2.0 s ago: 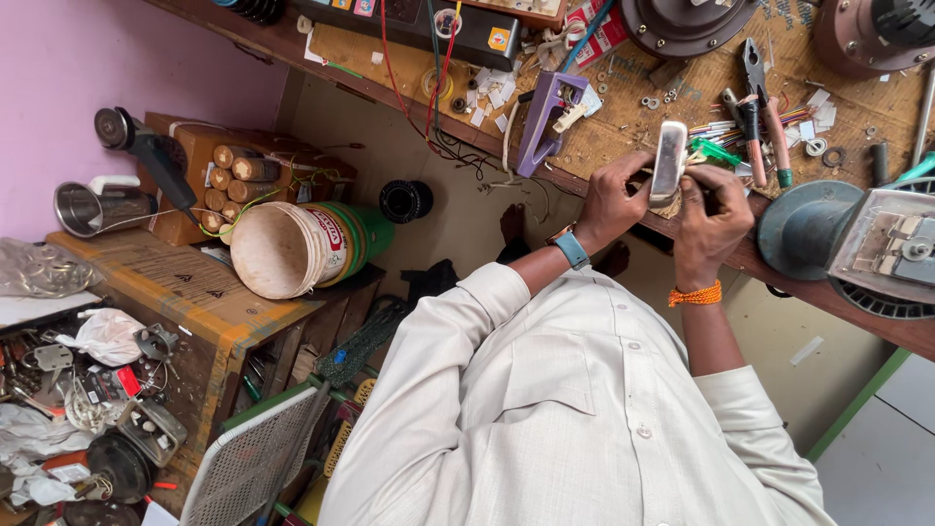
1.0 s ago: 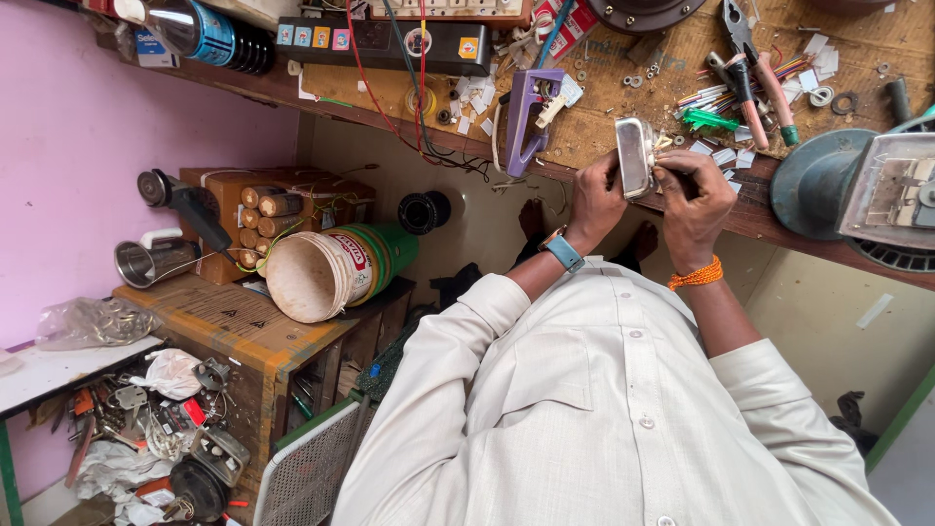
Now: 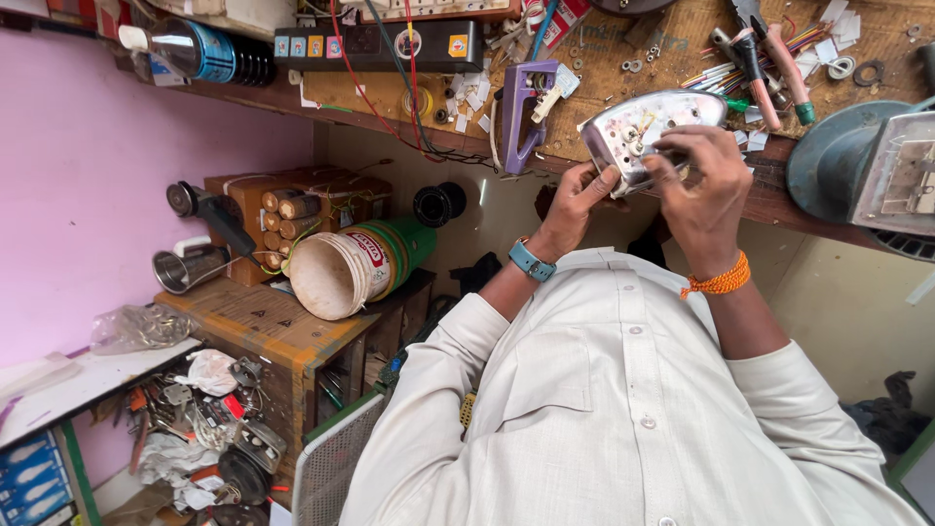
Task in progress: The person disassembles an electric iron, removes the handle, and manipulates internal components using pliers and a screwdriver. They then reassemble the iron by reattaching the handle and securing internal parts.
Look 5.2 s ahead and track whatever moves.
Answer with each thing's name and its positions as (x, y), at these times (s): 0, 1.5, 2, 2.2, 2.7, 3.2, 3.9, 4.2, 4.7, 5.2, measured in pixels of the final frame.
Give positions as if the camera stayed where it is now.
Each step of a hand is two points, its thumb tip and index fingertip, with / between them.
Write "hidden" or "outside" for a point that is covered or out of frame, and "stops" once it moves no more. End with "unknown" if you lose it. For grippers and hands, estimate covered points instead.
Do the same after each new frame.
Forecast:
chrome iron cover shell: (647, 131) (674, 149) (676, 154) (697, 134) (675, 105) (679, 149) (704, 178) (687, 190) (705, 208) (683, 219)
left hand: (609, 170)/(629, 170) (665, 196)/(677, 184) (686, 203)/(676, 171) (678, 194)/(672, 179) (665, 161)/(660, 160) (664, 197)/(654, 195) (679, 210)/(685, 220) (653, 208)/(668, 209) (676, 240)/(686, 215) (684, 258)/(676, 197)
right hand: (651, 156)/(665, 142) (708, 169)/(711, 166) (704, 172)/(713, 176) (695, 194)/(691, 194) (741, 202)/(732, 207) (678, 190)/(690, 173) (715, 197)/(720, 201) (738, 210)/(726, 211) (714, 245)/(739, 231) (714, 228)/(724, 231)

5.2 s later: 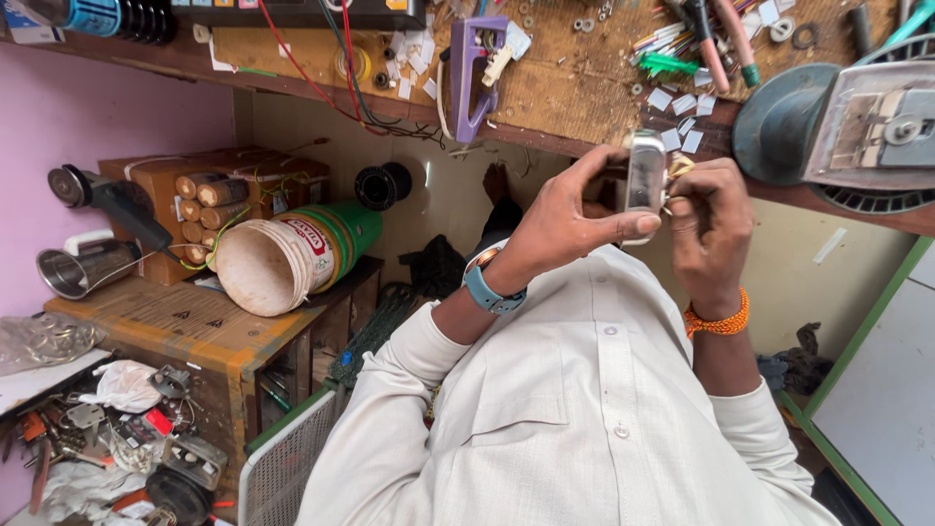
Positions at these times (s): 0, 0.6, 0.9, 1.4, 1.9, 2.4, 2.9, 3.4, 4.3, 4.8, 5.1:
chrome iron cover shell: (644, 183) (548, 74) (542, 6) (523, 16) (501, 5) outside outside outside (547, 20) outside outside
pink-handled pliers: (717, 29) (717, 29) (692, 35) (692, 149) (655, 131) (532, 252) (541, 229) (584, 199) (563, 157) (684, 26) (745, 11)
left hand: (648, 222)/(638, 159) (561, 129)/(558, 97) (530, 92)/(524, 55) (512, 107)/(503, 61) (500, 109)/(482, 63) (548, 115)/(539, 85) (556, 114)/(551, 82) (566, 104)/(561, 76) (528, 26)/outside outside outside
right hand: (673, 191)/(682, 195) (698, 30)/outside (725, 34)/(725, 3) (683, 104)/(704, 98) (646, 113)/(641, 105) (586, 212)/(571, 179) (593, 217)/(562, 183) (604, 207)/(580, 198) (563, 179)/(568, 182) (658, 63)/(670, 64) (720, 20)/(750, 10)

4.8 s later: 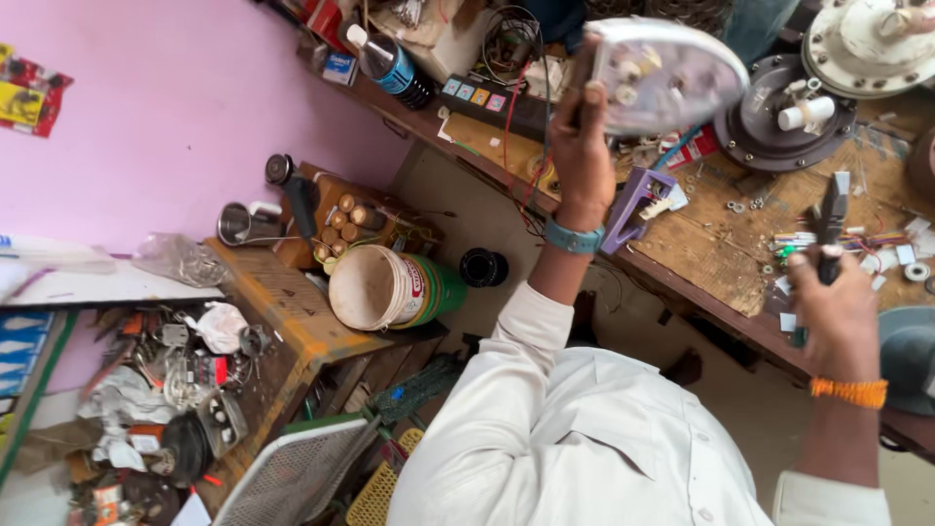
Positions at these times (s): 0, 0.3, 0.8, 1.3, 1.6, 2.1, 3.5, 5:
chrome iron cover shell: (660, 76) (642, 138) (661, 167) (673, 174) (629, 155) (708, 233) (743, 262) (791, 325)
pink-handled pliers: (828, 237) (880, 250) stops
left hand: (590, 94)/(589, 64) (584, 121)/(596, 100) (650, 142)/(660, 124) (667, 166)/(676, 150) (595, 148)/(602, 124) (662, 214)/(684, 194) (685, 250)/(698, 226) (699, 314)/(698, 280)
right hand: (790, 258)/(800, 264) (852, 250)/(881, 253) (710, 211)/(711, 189) (681, 205)/(689, 196) (891, 200)/(855, 219) (774, 244)/(761, 244) (818, 296)/(803, 273) (874, 385)/(882, 331)

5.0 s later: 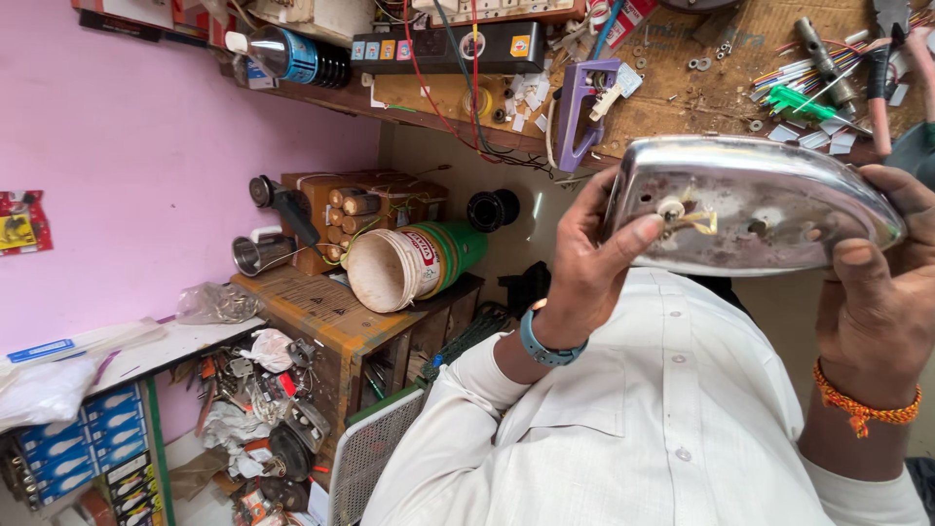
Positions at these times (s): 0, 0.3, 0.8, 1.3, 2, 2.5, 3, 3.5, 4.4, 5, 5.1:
chrome iron cover shell: (752, 206) (730, 203) (701, 203) (689, 197) (674, 199) (649, 178) (652, 174) (655, 161) (674, 162) stops
green-handled screwdriver: (811, 108) (811, 108) (811, 108) (811, 108) (811, 108) (811, 108) (814, 112) (819, 141) (706, 216) stops
left hand: (646, 226)/(646, 182) (642, 217)/(640, 190) (623, 217)/(643, 175) (638, 223)/(643, 179) (624, 221)/(635, 178) (601, 224)/(596, 194) (612, 206)/(617, 191) (641, 171)/(643, 165) (658, 178)/(657, 171) stops
right hand: (851, 256)/(873, 175) (816, 246)/(843, 172) (810, 217)/(765, 180) (777, 196)/(722, 188) (753, 198)/(747, 155) (723, 160)/(738, 129) (822, 70)/(833, 80) (821, 149)/(849, 111) (695, 212)/(699, 189) stops

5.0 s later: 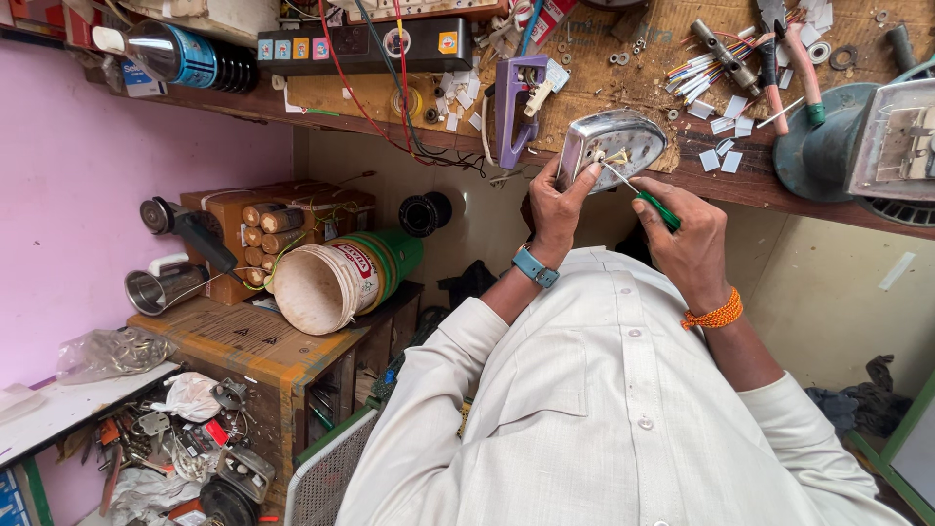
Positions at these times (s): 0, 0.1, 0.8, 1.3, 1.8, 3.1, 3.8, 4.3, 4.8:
chrome iron cover shell: (611, 150) (610, 149) (616, 141) (621, 146) (636, 164) (646, 152) (637, 143) (646, 143) (658, 132)
green-handled screwdriver: (650, 202) (650, 201) (643, 188) (661, 199) (660, 209) (681, 201) (745, 180) outside outside
left hand: (594, 168)/(593, 160) (594, 168)/(593, 161) (605, 169)/(597, 167) (623, 175)/(616, 161) (621, 195)/(615, 185) (614, 175)/(612, 169) (579, 158)/(581, 151) (605, 125)/(614, 120) (638, 115)/(603, 93)
right hand: (638, 200)/(639, 177) (637, 200)/(638, 177) (645, 197)/(629, 182) (650, 205)/(654, 171) (664, 219)/(652, 194) (653, 203)/(685, 206) (705, 168)/(725, 155) (762, 111)/(754, 103) (741, 171)/(732, 168)

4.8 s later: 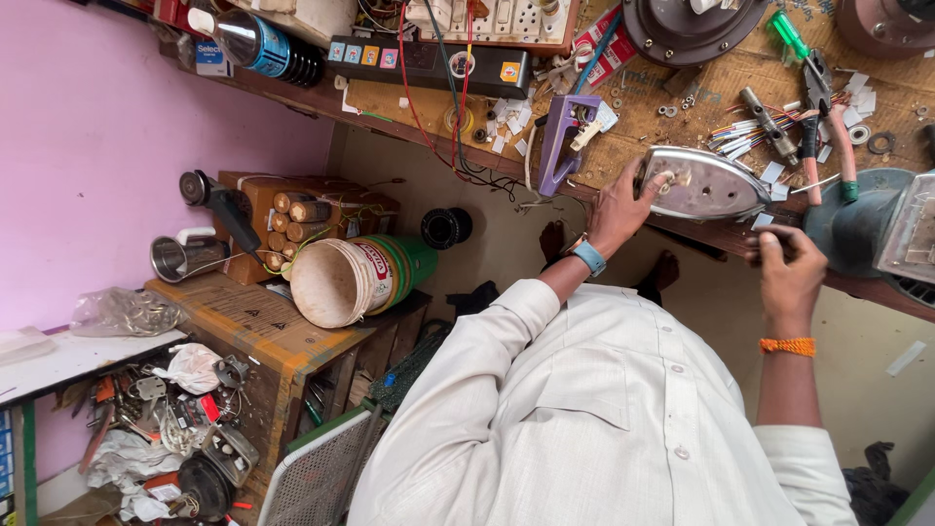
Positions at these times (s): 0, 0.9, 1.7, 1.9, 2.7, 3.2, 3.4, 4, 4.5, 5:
chrome iron cover shell: (701, 184) (682, 178) stops
green-handled screwdriver: (793, 39) (793, 39) (825, 9) (738, 88) (637, 146) (626, 144) (611, 139) (606, 149) (594, 148) (587, 145)
purple plastic iron handle: (564, 142) (572, 119) (572, 121) (574, 119) (573, 121) (572, 117) stops
left hand: (676, 166)/(644, 140) (587, 142)/(593, 120) (604, 152)/(608, 133) (602, 154)/(606, 137) (597, 156)/(599, 141) (599, 154)/(601, 138) (599, 152)/(601, 134) (604, 153)/(609, 131) (613, 146)/(616, 127) (617, 144)/(620, 123)
right hand: (767, 234)/(758, 230) (794, 122)/(794, 115) (824, 36)/outside (747, 75)/(780, 85) (634, 164)/(644, 148) (630, 159)/(642, 150) (618, 136)/(652, 140) (628, 158)/(667, 167) (636, 148)/(670, 150) (655, 140)/(678, 140)

